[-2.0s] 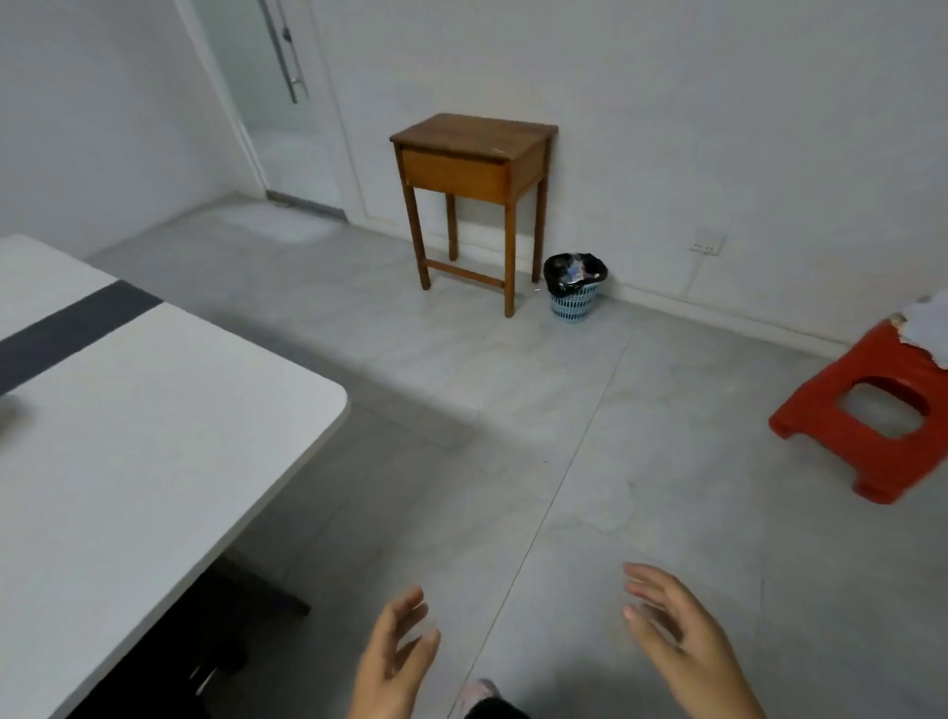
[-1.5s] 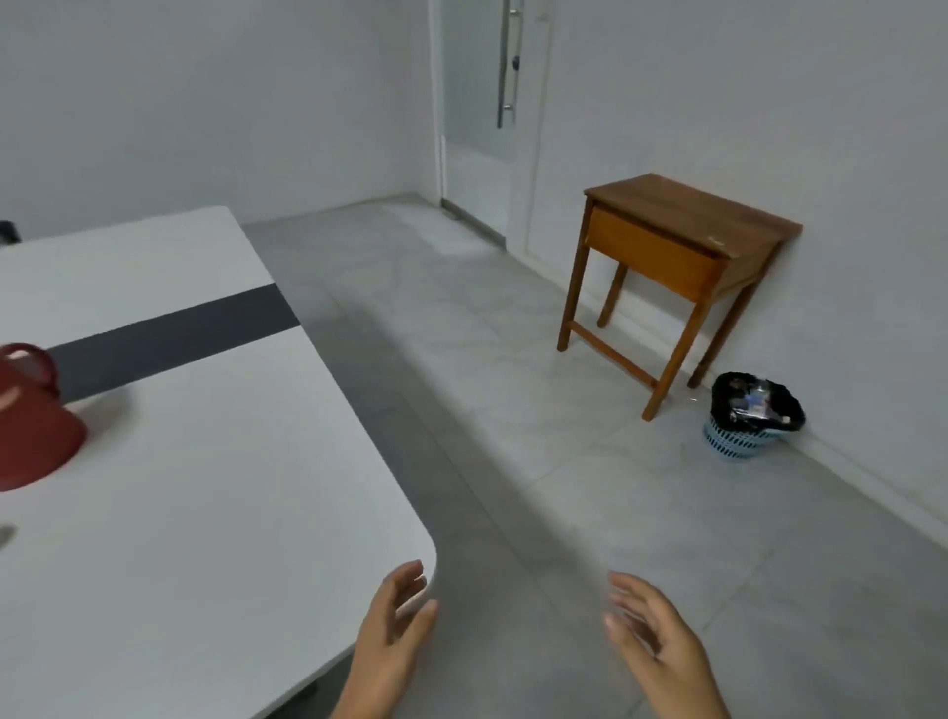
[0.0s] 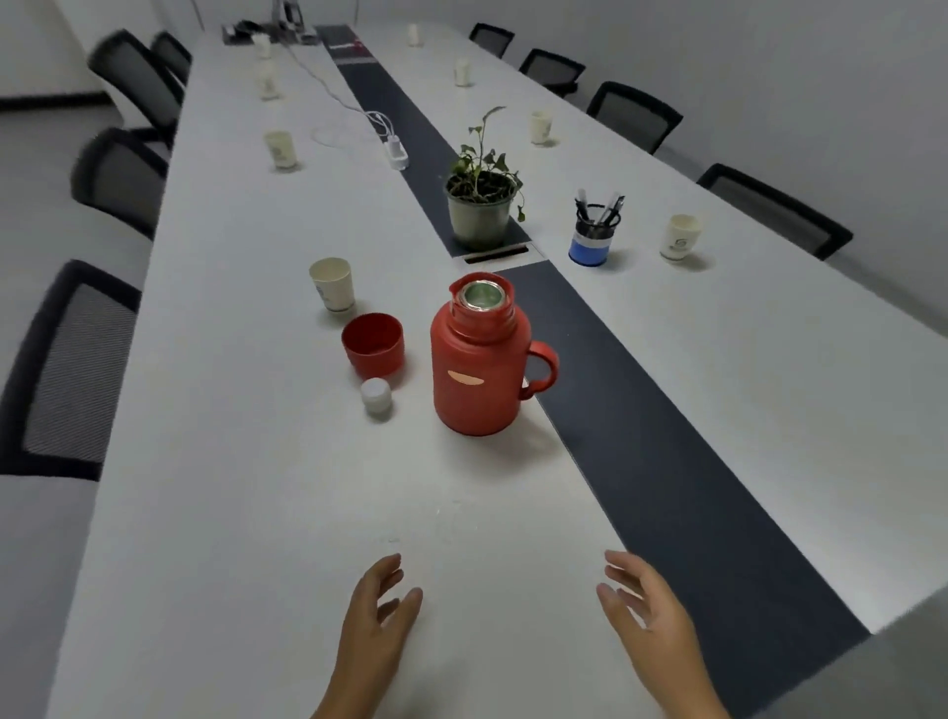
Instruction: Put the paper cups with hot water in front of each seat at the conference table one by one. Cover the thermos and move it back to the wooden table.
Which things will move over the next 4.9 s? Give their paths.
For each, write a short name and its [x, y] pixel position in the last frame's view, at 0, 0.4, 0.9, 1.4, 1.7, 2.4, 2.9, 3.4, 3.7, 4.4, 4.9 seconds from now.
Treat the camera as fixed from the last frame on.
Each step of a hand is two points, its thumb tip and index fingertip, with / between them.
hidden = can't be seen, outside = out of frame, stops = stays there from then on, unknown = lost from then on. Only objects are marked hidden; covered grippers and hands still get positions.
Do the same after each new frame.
white thermos stopper: [376, 394] [376, 394] [372, 395] [387, 346] [457, 290] [485, 293] [491, 298] [479, 294] [479, 294] [479, 294] hidden
red cup-shaped thermos lid: [373, 345] [373, 345] [373, 345] [373, 345] [373, 345] [373, 345] [373, 345] [376, 335] [366, 358] [398, 306] [464, 307]
left hand: [414, 592]/[405, 556] [404, 495]/[387, 472] [394, 396]/[358, 383] [412, 357]/[383, 330] [472, 298]/[451, 261] [492, 290]/[493, 246] [504, 297]/[490, 256] [407, 303]/[372, 278] [357, 347]/[354, 369] [382, 299]/[401, 306] [459, 319]/[481, 259]
right hand: [591, 590]/[595, 561] [535, 367]/[537, 346] [522, 369]/[525, 367] [522, 366]/[526, 364] [521, 361]/[528, 365] [518, 361]/[522, 363] [515, 360]/[524, 364] [519, 360]/[526, 366] [522, 365]/[525, 358] [517, 373]/[524, 366] [518, 370]/[531, 369]

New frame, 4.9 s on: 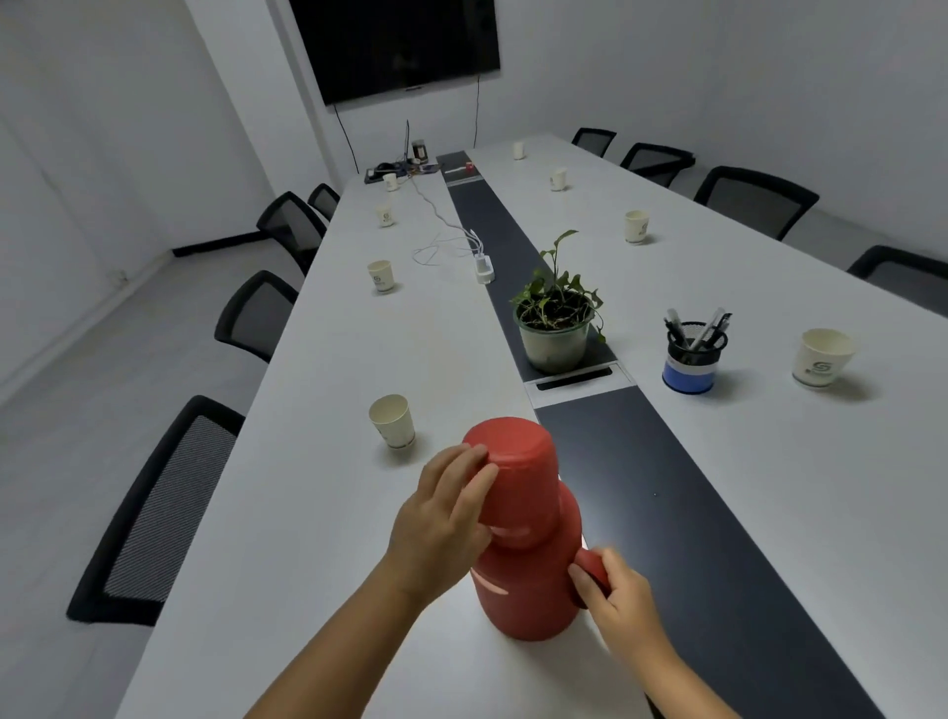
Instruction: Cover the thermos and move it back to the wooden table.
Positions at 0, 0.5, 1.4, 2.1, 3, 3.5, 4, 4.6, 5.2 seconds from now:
red thermos with handle: [529, 563] [529, 571] [508, 576] [517, 568] [545, 566] [547, 583] [549, 626] [546, 650] [560, 670]
red cup-shaped thermos lid: [512, 471] [515, 492] [507, 501] [525, 496] [549, 501] [559, 510] [549, 552] [537, 584] [559, 596]
left hand: [478, 524]/[494, 466] [512, 532]/[506, 488] [502, 579]/[465, 488] [530, 571]/[489, 482] [572, 597]/[510, 485] [565, 652]/[550, 606] [541, 646]/[530, 643] [501, 657]/[491, 664] [508, 666]/[498, 670]
right hand: [569, 575]/[583, 582] [569, 579]/[572, 571] [531, 534]/[454, 484] [554, 540]/[474, 486] [580, 544]/[500, 484] [507, 513]/[540, 450] [579, 600]/[494, 548] [545, 645]/[476, 563] [608, 626]/[514, 628]

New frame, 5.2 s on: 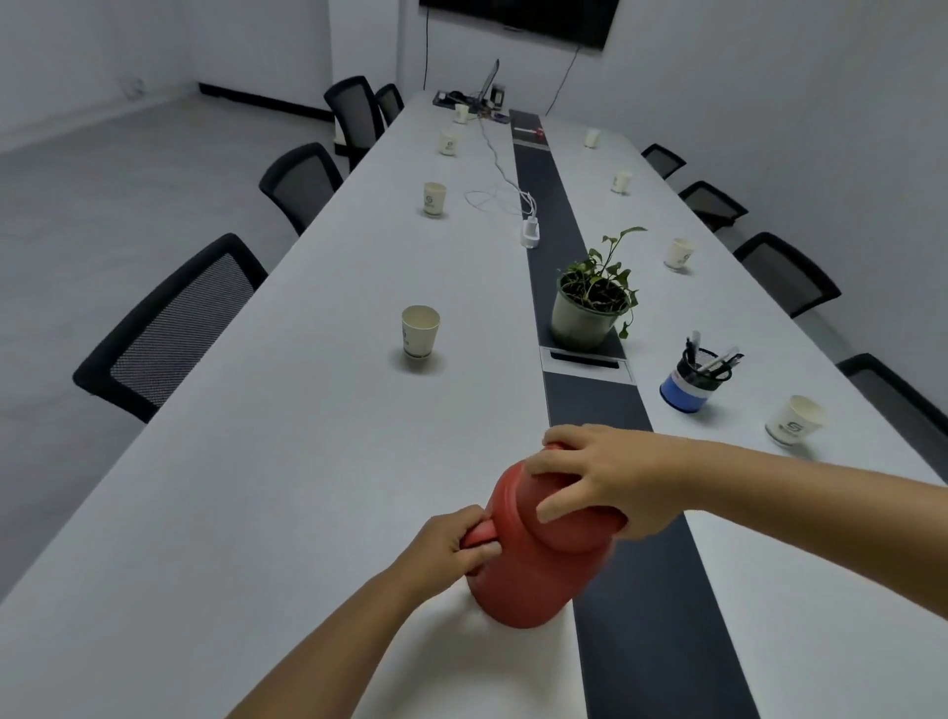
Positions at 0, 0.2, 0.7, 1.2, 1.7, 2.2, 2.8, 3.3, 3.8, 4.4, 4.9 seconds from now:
red thermos with handle: [538, 560] [537, 561] [537, 559] [537, 568] [535, 575] [528, 575] [540, 592] [544, 599] [542, 604] [548, 610] [542, 615]
red cup-shaped thermos lid: [570, 500] [569, 503] [567, 501] [562, 503] [560, 504] [563, 498] [566, 513] [569, 528] [570, 534] [580, 543] [571, 544]
left hand: [495, 545]/[484, 546] [495, 546]/[491, 546] [494, 547]/[491, 547] [502, 568]/[493, 568] [516, 590]/[483, 593] [540, 599]/[517, 605] [538, 615]/[506, 619] [531, 626]/[498, 627] [524, 625]/[489, 626] stops
right hand: [605, 532]/[530, 509] [601, 536]/[519, 491] [595, 549]/[519, 476] [563, 561]/[519, 453] [519, 525]/[530, 439] [513, 496]/[574, 435] [515, 512]/[581, 447] [514, 514]/[578, 464] [571, 568]/[554, 477] [534, 528]/[585, 490] [532, 537]/[544, 473]

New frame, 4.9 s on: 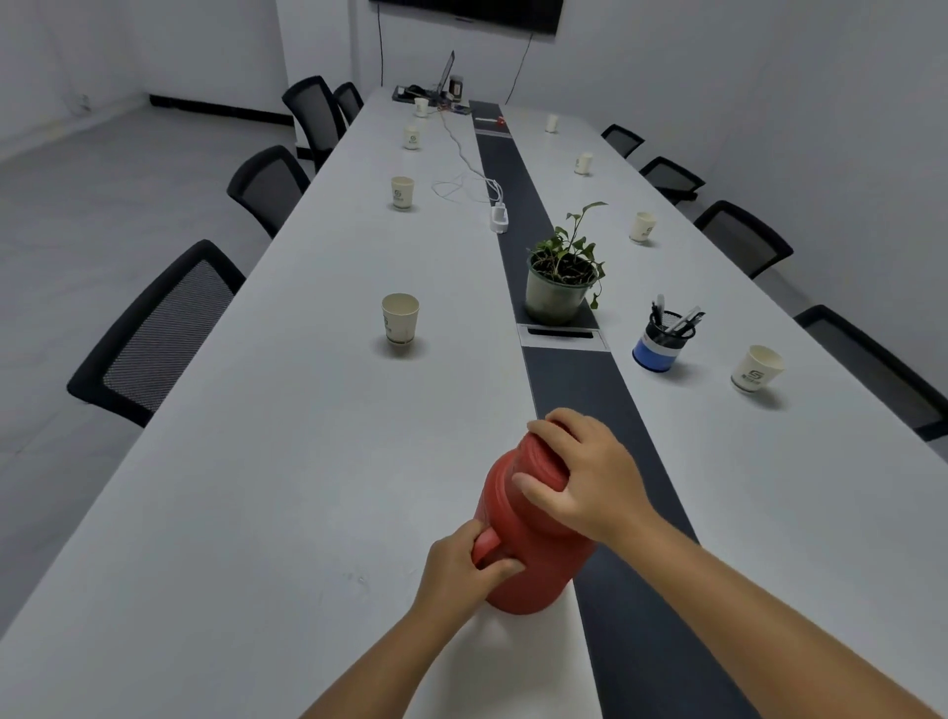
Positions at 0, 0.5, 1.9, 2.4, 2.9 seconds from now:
left hand: [519, 562]/[493, 561] [485, 561]/[487, 566] unknown
right hand: [517, 472]/[523, 420] [563, 594]/[571, 479] unknown

